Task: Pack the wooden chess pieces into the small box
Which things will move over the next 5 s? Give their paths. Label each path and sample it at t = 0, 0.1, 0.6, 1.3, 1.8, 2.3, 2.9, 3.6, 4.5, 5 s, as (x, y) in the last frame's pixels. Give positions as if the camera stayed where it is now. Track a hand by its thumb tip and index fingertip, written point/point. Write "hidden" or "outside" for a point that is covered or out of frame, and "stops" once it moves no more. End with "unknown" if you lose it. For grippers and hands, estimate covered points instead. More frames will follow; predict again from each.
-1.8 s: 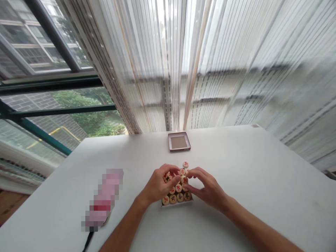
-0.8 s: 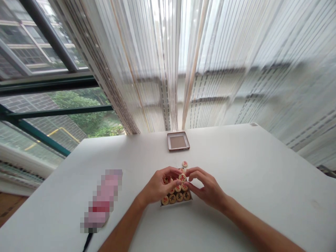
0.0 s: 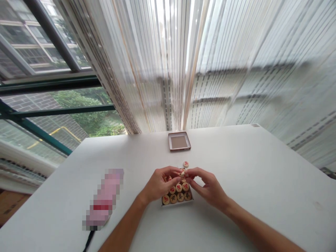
round wooden chess piece: (183, 174) (183, 174) (183, 175) (183, 176) (179, 174) (183, 174) (188, 172) (189, 171) (182, 176) (189, 171)
left hand: (182, 180)/(184, 172) (182, 180)/(184, 172) (183, 180)/(184, 172) (183, 181)/(183, 174) (178, 179)/(177, 177) (184, 183)/(183, 175) (176, 174)/(174, 167) (175, 173)/(174, 168) (180, 180)/(180, 174) (170, 172)/(170, 165)
right hand: (188, 180)/(184, 174) (188, 179)/(184, 174) (187, 180)/(183, 172) (187, 181)/(184, 176) (191, 178)/(188, 172) (188, 184)/(184, 177) (194, 172)/(189, 167) (191, 172)/(189, 171) (188, 184)/(181, 178) (179, 201)/(173, 201)

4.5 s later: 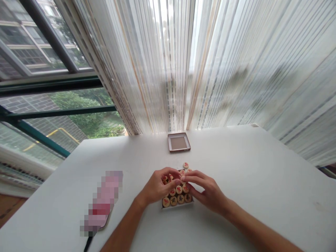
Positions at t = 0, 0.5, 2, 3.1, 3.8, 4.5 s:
round wooden chess piece: (183, 177) (190, 172) (189, 171) hidden hidden (185, 179)
left hand: (181, 181)/(181, 176) (170, 173)/(170, 166) (175, 173)/(178, 170) (186, 199)/(185, 174) (181, 180)/(185, 174) (185, 179)/(182, 176)
right hand: (189, 185)/(181, 179) (179, 203)/(174, 202) (191, 173)/(192, 173) (196, 174)/(191, 173) (196, 169)/(191, 167) (187, 187)/(185, 179)

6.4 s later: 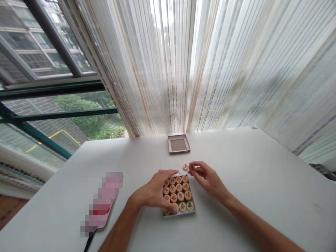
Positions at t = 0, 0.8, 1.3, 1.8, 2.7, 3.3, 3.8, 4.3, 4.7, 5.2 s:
round wooden chess piece: (190, 168) (192, 165) (186, 174) (183, 178) (170, 158) (180, 160) (180, 161) hidden hidden hidden
left hand: (174, 213)/(178, 172) (176, 211)/(179, 175) (182, 183)/(182, 170) (184, 183)/(185, 175) (173, 161)/(171, 156) (182, 165)/(180, 159) (181, 165)/(182, 159) (177, 161)/(178, 160) (178, 160)/(178, 159) (181, 165)/(181, 161)
right hand: (192, 171)/(190, 165) (194, 168)/(192, 161) (191, 174)/(185, 171) (187, 178)/(185, 177) (189, 155)/(187, 157) (186, 163)/(182, 160) (185, 164)/(182, 161) (186, 161)/(185, 158) (186, 162)/(184, 157) (184, 166)/(180, 162)

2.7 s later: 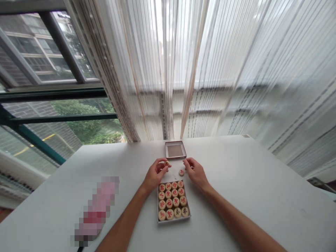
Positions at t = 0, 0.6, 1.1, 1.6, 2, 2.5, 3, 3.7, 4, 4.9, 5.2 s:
round wooden chess piece: (166, 164) (176, 166) (177, 167) hidden hidden hidden hidden hidden hidden (175, 168) hidden
left hand: (169, 167)/(168, 162) (178, 170)/(176, 165) (177, 170)/(179, 164) (174, 166)/(174, 165) (174, 166)/(175, 165) (177, 170)/(177, 167) (173, 165)/(174, 167) (166, 160)/(174, 164) (174, 167)/(175, 165) (176, 171)/(177, 166) (174, 167)/(174, 166)
right hand: (185, 160)/(183, 163) (182, 168)/(179, 165) (181, 169)/(178, 166) (182, 166)/(181, 164) (182, 168)/(181, 162) (180, 172)/(177, 168) (182, 167)/(181, 165) (183, 165)/(182, 163) (181, 169)/(178, 166) (179, 172)/(176, 166) (180, 170)/(180, 166)

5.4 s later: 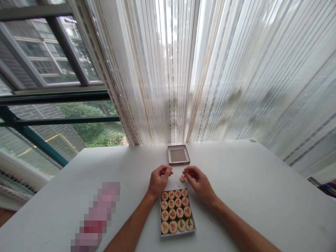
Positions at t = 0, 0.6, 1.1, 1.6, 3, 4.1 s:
round wooden chess piece: hidden hidden hidden (178, 183) (181, 192) (190, 196)
left hand: (171, 168)/(172, 170) (169, 167)/(169, 167) (175, 183)/(175, 179) (178, 186)/(178, 182) (179, 191)/(180, 188) (186, 211)/(185, 187)
right hand: (186, 174)/(185, 171) (185, 174)/(185, 170) (187, 180)/(184, 178) (183, 190)/(178, 184) (188, 196)/(182, 193) (193, 198)/(192, 197)

